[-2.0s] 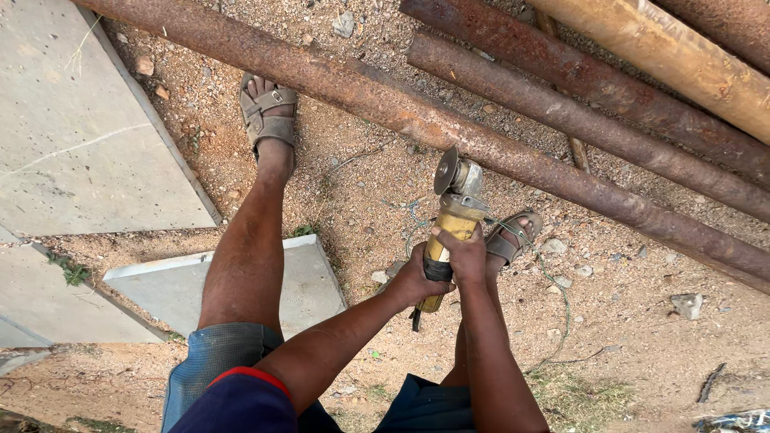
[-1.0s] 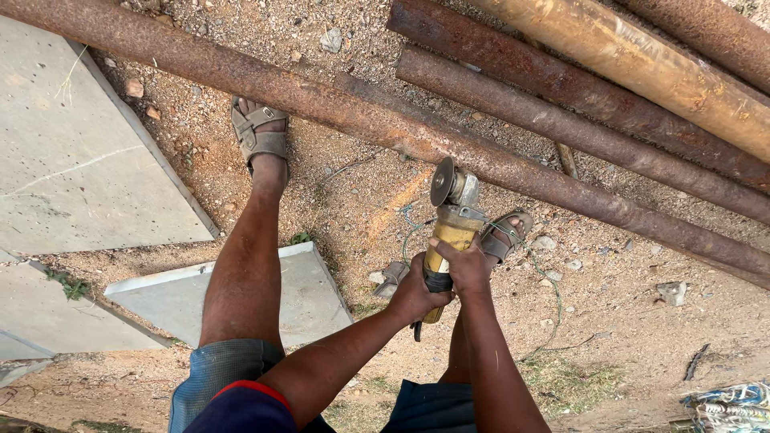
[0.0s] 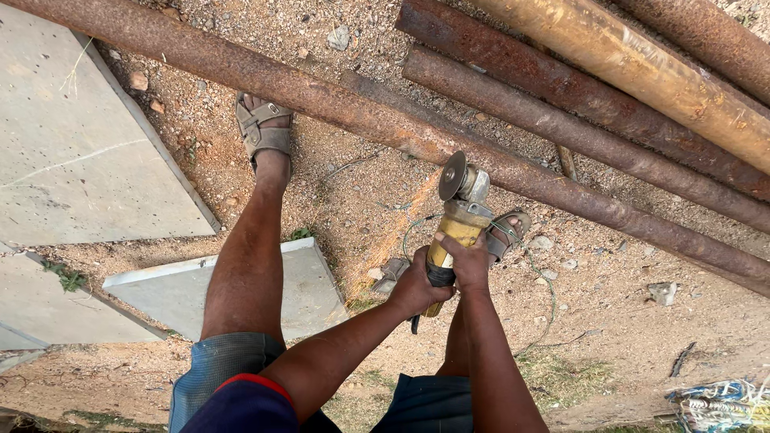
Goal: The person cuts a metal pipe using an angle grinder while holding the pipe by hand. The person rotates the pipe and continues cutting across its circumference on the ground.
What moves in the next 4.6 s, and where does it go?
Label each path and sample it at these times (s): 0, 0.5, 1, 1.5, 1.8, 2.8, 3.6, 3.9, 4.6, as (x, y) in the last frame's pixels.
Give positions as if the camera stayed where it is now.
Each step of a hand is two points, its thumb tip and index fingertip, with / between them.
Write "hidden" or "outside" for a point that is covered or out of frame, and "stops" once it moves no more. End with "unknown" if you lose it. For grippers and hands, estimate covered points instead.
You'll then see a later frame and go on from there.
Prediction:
left hand: (452, 293)/(431, 250) (451, 294)/(431, 251) (452, 292)/(431, 249) (461, 288)/(440, 243) stops
right hand: (440, 235)/(457, 221) (439, 236)/(456, 222) (439, 236)/(455, 223) (452, 223)/(467, 210) stops

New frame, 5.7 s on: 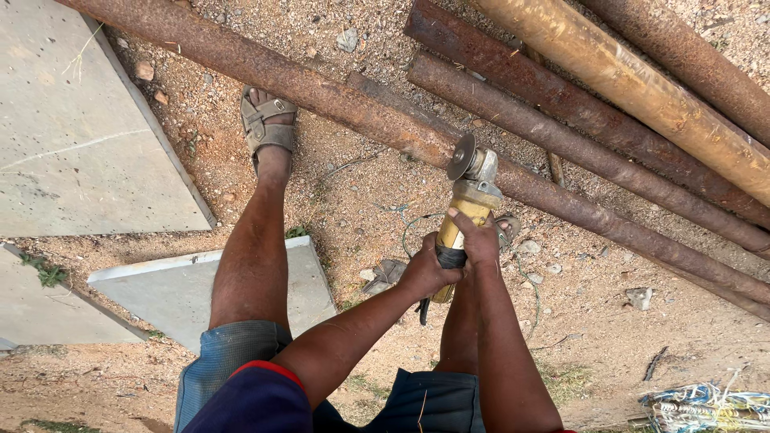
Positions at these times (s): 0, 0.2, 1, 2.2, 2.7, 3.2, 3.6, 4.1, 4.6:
yellow angle grinder: (469, 206) (468, 205) (468, 230) (453, 228) (464, 233) (464, 235) (468, 242) (456, 233) (458, 224)
long rusty brown metal pipe: (390, 125) (390, 125) (392, 121) (380, 132) (373, 126) (382, 126) (385, 118) (386, 114) (396, 115)
left hand: (465, 275)/(441, 233) (461, 276)/(438, 233) (409, 164)/(427, 90) (379, 132)/(396, 113) (366, 129)/(385, 106) (374, 147)/(391, 103) (377, 137)/(395, 93) (381, 136)/(406, 90) (432, 240)/(407, 186)
right hand: (452, 211)/(465, 201) (452, 211)/(466, 201) (474, 235)/(463, 216) (456, 235)/(450, 214) (468, 242)/(462, 220) (467, 246)/(459, 223) (473, 252)/(464, 228) (456, 241)/(457, 222) (455, 230)/(460, 213)

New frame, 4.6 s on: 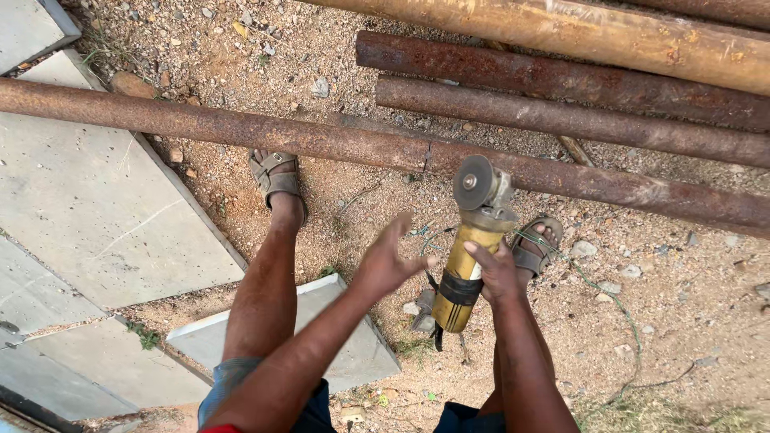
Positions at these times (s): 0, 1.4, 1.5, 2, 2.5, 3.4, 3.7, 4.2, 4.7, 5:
yellow angle grinder: (474, 241) (471, 221) stops
left hand: (436, 263)/(404, 213) (478, 297)/(449, 249) stops
right hand: (468, 247)/(476, 228) (458, 229)/(474, 219) stops

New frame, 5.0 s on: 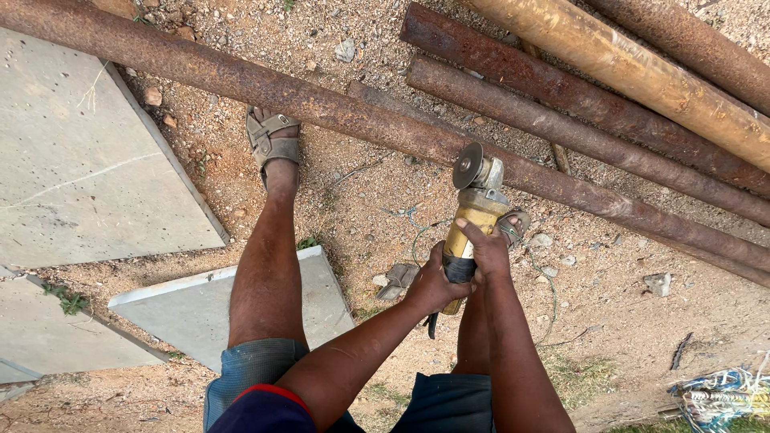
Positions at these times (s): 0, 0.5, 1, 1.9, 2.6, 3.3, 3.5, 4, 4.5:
yellow angle grinder: (474, 215) (475, 217) (476, 216) (507, 221) (518, 181) (512, 164) (512, 164) (518, 164) (515, 156)
left hand: (475, 290)/(446, 240) (475, 292)/(446, 242) (476, 292)/(447, 242) (484, 301)/(466, 239) (493, 269)/(470, 201) (494, 251)/(467, 189) (493, 251)/(465, 187) (499, 253)/(471, 186) (497, 246)/(473, 184)
right hand: (461, 222)/(471, 213) (462, 224)/(471, 215) (462, 223)/(471, 214) (494, 230)/(504, 217) (503, 190)/(512, 173) (495, 169)/(509, 156) stops

